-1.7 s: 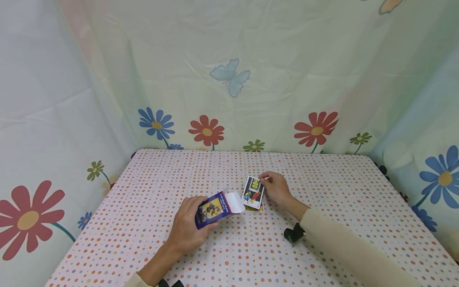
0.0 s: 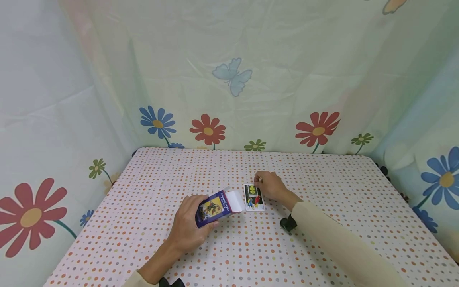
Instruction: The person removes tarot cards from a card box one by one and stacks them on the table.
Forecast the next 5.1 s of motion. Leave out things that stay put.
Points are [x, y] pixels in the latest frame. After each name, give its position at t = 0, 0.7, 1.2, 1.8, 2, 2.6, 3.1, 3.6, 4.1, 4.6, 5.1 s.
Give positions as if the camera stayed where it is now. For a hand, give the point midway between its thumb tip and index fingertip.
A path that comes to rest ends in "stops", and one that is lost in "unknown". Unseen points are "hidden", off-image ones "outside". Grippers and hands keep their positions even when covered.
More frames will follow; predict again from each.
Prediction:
right hand: [265, 184] [266, 184] [267, 178] [251, 188] [247, 192] [241, 200] [241, 204] [242, 209] [243, 209] [245, 209] [251, 205]

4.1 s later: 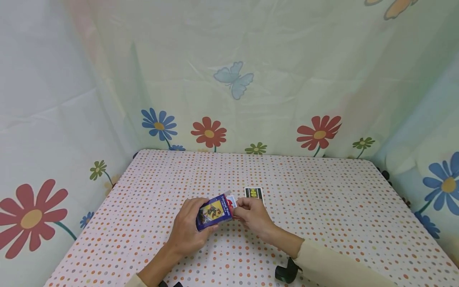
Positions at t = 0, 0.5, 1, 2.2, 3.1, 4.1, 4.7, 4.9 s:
white tarot card with red-winged angel: [231, 204] [232, 204] [235, 203] [240, 199] [245, 200] [253, 197] stops
right hand: [244, 212] [245, 212] [251, 208] [262, 195] [265, 188] [267, 183] stops

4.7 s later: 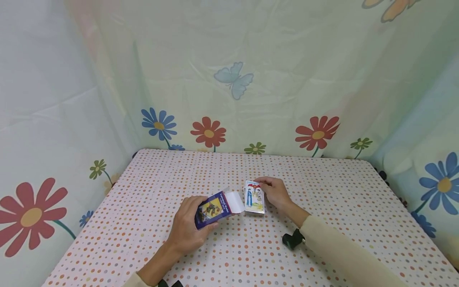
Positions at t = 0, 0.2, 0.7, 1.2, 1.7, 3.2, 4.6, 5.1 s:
right hand: [268, 182] [268, 182] [267, 184] [268, 186] [268, 187] [268, 181] [247, 189] [240, 198]

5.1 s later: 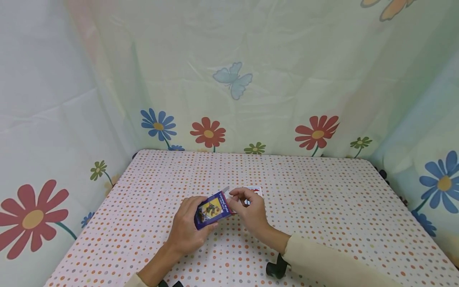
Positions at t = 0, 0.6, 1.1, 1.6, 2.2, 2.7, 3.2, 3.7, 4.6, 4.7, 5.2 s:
blue illustrated tarot card: hidden hidden [227, 200] [229, 202] [231, 202] [233, 200] [234, 197] [237, 194] [247, 194] [248, 195] [252, 195]
right hand: [240, 198] [240, 207] [240, 207] [243, 209] [248, 207] [251, 204] [255, 199] [262, 193] [270, 182] stops

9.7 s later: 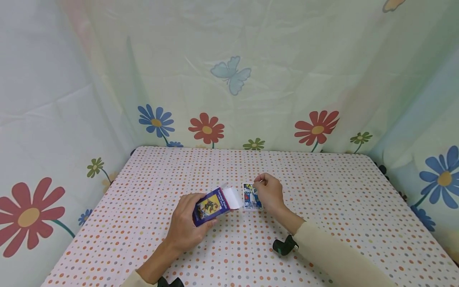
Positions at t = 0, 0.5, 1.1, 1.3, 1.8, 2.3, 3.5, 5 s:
right hand: [265, 183] [253, 192] [250, 193] [250, 194] [249, 194] [242, 198] [241, 204] [256, 196]

